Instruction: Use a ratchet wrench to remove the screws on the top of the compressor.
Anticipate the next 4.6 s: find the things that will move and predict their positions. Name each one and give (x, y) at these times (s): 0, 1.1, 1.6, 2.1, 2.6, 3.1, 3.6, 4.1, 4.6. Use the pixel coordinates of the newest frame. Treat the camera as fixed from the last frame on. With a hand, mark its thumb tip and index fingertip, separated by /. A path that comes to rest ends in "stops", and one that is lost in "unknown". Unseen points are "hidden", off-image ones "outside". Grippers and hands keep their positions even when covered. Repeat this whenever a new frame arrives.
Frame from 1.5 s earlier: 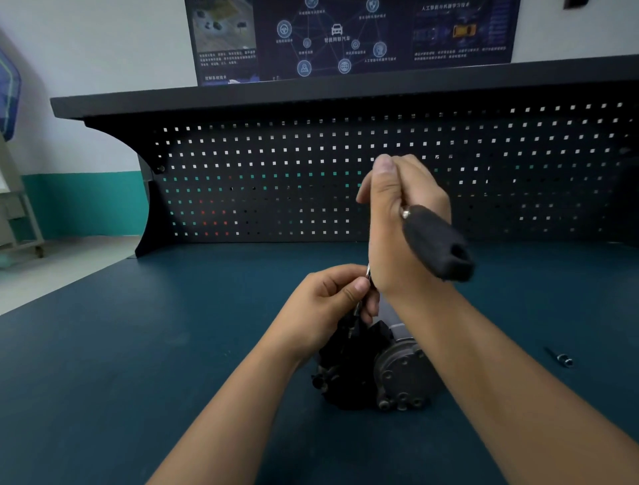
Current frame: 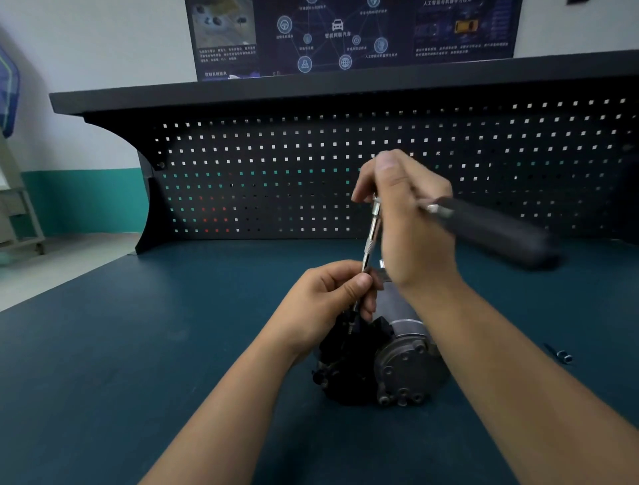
ratchet wrench with black handle and extension: (424, 205) (453, 201) (464, 190) (458, 194) (461, 201) (406, 199) (392, 199) (387, 191) (305, 201)
left hand: (370, 278)/(387, 298) (355, 321)/(361, 325) (310, 270)/(314, 277) (256, 323)/(249, 327) (261, 298)/(258, 306) (315, 304)/(336, 304) (318, 314)/(337, 305) (319, 309)/(340, 305) (316, 277)/(333, 289)
right hand: (386, 156)/(357, 203) (450, 152)/(434, 172) (463, 134)/(446, 159) (452, 144)/(440, 163) (461, 155)/(445, 175) (388, 162)/(370, 181) (372, 164)/(356, 181) (350, 164)/(332, 178) (284, 166)/(295, 192)

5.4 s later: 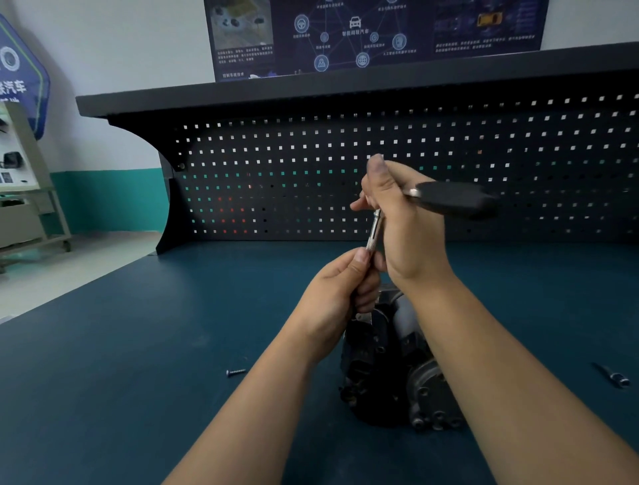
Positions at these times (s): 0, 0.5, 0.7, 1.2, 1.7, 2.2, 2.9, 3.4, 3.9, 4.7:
ratchet wrench with black handle and extension: (409, 193) (378, 213) (363, 212) (436, 199) (415, 197) (369, 203) (425, 199) (361, 199) (431, 202) (430, 201)
left hand: (367, 249)/(385, 276) (367, 271)/(387, 287) (364, 274)/(377, 285) (368, 265)/(390, 292) (372, 267)/(389, 292) (364, 276)/(383, 296) (367, 270)/(377, 292) (363, 277)/(377, 301) (369, 275)/(388, 296) (365, 276)/(390, 299)
right hand: (373, 156)/(366, 208) (364, 157)/(350, 197) (344, 156)/(344, 204) (397, 151)/(366, 181) (399, 146)/(368, 205) (334, 167)/(348, 207) (412, 144)/(382, 197) (342, 156)/(348, 201) (409, 155)/(400, 196) (405, 147)/(381, 196)

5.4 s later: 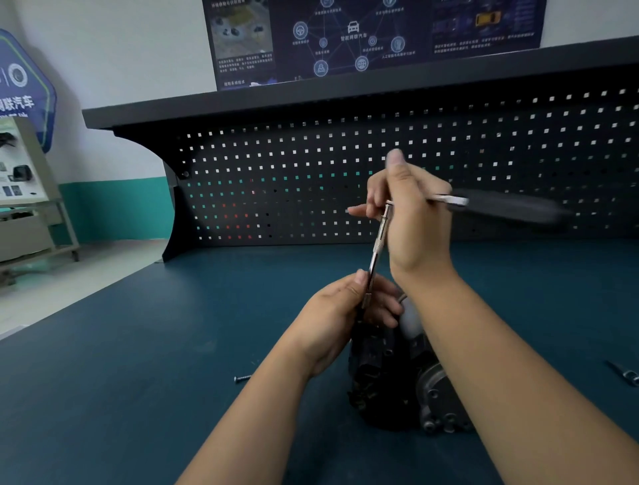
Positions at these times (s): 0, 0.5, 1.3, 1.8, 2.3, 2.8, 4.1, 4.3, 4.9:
ratchet wrench with black handle and extension: (431, 199) (398, 212) (434, 198) (357, 201) (407, 182) (399, 179) (389, 203) (415, 198) (432, 192)
left hand: (368, 274)/(396, 296) (373, 279)/(382, 306) (373, 277)/(379, 301) (371, 291)/(382, 310) (371, 280)/(382, 311) (371, 282)/(381, 307) (376, 277)/(378, 304) (371, 284)/(388, 295) (373, 276)/(384, 302)
right hand: (392, 151)/(376, 204) (379, 160)/(370, 203) (434, 136)/(384, 193) (325, 199)/(341, 175) (459, 148)/(405, 167) (449, 143)/(462, 82) (329, 199)/(352, 168) (405, 161)/(367, 192) (487, 139)/(429, 186)

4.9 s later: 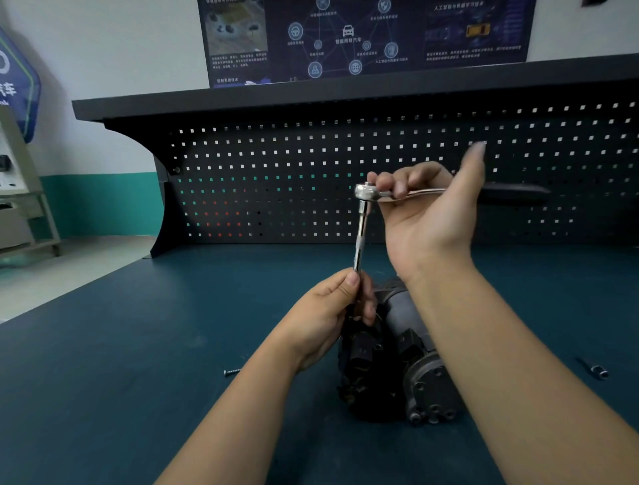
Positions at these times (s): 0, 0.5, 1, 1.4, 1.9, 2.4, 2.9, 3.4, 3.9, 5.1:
ratchet wrench with black handle and extension: (419, 193) (419, 195) (421, 199) (418, 196) (417, 194) (420, 194) (391, 196) (416, 191) (352, 201) (393, 190)
left hand: (363, 272)/(372, 298) (357, 267)/(376, 297) (365, 275)/(367, 301) (357, 270)/(387, 287) (361, 274)/(368, 294) (355, 268)/(386, 281) (363, 280)/(372, 300) (357, 270)/(386, 277) (359, 302)/(370, 323) (362, 277)/(387, 295)
right hand: (471, 146)/(417, 188) (437, 139)/(411, 200) (448, 147)/(413, 208) (418, 143)/(397, 203) (406, 153)/(396, 207) (422, 148)/(399, 199) (365, 166)/(355, 205) (434, 146)/(404, 187) (327, 199)/(335, 200) (372, 147)/(356, 198)

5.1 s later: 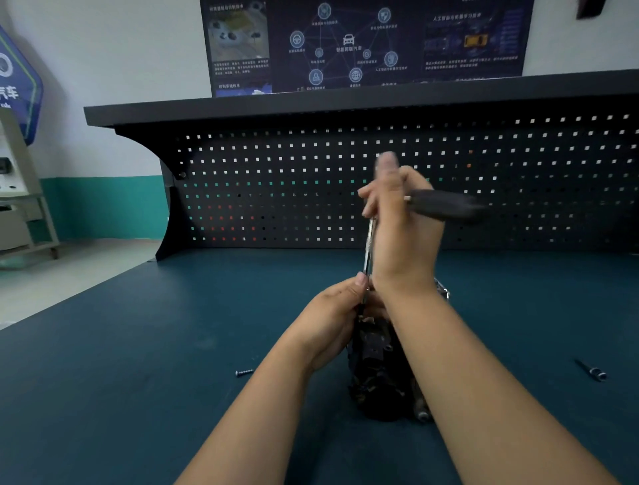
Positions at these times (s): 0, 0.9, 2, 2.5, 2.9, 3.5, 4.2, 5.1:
ratchet wrench with black handle and extension: (405, 199) (385, 201) (427, 200) (404, 210) (429, 201) (382, 212) (420, 199) (406, 197)
left hand: (371, 281)/(396, 298) (369, 287)/(387, 303) (363, 274)/(392, 294) (373, 282)/(380, 311) (364, 274)/(394, 295) (367, 288)/(376, 305) (371, 275)/(379, 299) (371, 278)/(388, 287)
right hand: (386, 158)/(371, 206) (356, 160)/(357, 207) (423, 166)/(407, 205) (389, 184)/(372, 214) (434, 158)/(427, 205) (371, 169)/(362, 217) (411, 162)/(385, 207) (390, 170)/(366, 187)

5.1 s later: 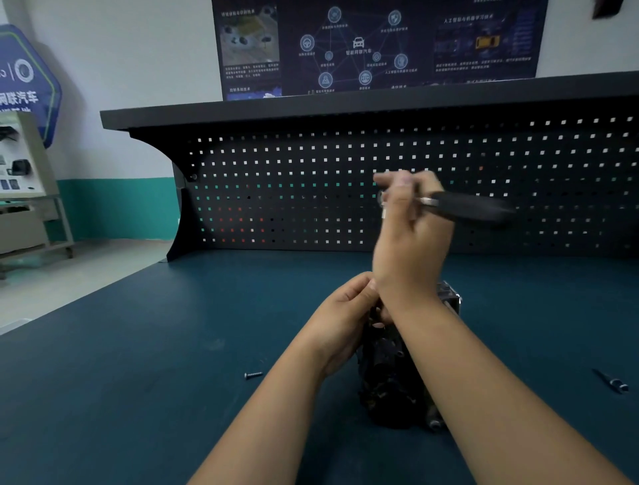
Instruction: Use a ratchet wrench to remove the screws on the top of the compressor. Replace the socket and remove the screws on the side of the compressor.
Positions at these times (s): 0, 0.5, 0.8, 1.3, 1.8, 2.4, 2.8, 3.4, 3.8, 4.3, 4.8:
ratchet wrench with black handle and extension: (419, 201) (414, 203) (417, 208) (447, 176) (506, 197) (526, 302) (534, 310) (541, 312) (538, 312) (532, 313) (529, 315)
small silver screw: hidden hidden hidden hidden hidden (254, 352) (253, 369) hidden hidden hidden (251, 373)
small black valve with connector: (380, 351) (380, 351) (380, 351) (380, 351) (380, 351) (380, 351) (380, 351) (380, 351) (384, 348) (385, 323) (253, 313)
left hand: (382, 282)/(399, 291) (381, 286)/(401, 294) (377, 305)/(396, 297) (373, 320)/(384, 305) (365, 284)/(354, 274) (255, 344)/(249, 339) (251, 365)/(250, 357) (338, 346)/(339, 322) (401, 378)/(399, 313) (406, 347)/(402, 296) (259, 279)/(256, 307)
right hand: (403, 174)/(379, 190) (427, 181)/(410, 187) (421, 187)/(393, 191) (442, 138)/(405, 141) (497, 157)/(474, 155) (508, 268)/(508, 263) (516, 278)/(517, 273) (523, 287)/(524, 277) (520, 284)/(520, 277) (516, 284)/(516, 279) (512, 285)/(511, 281)

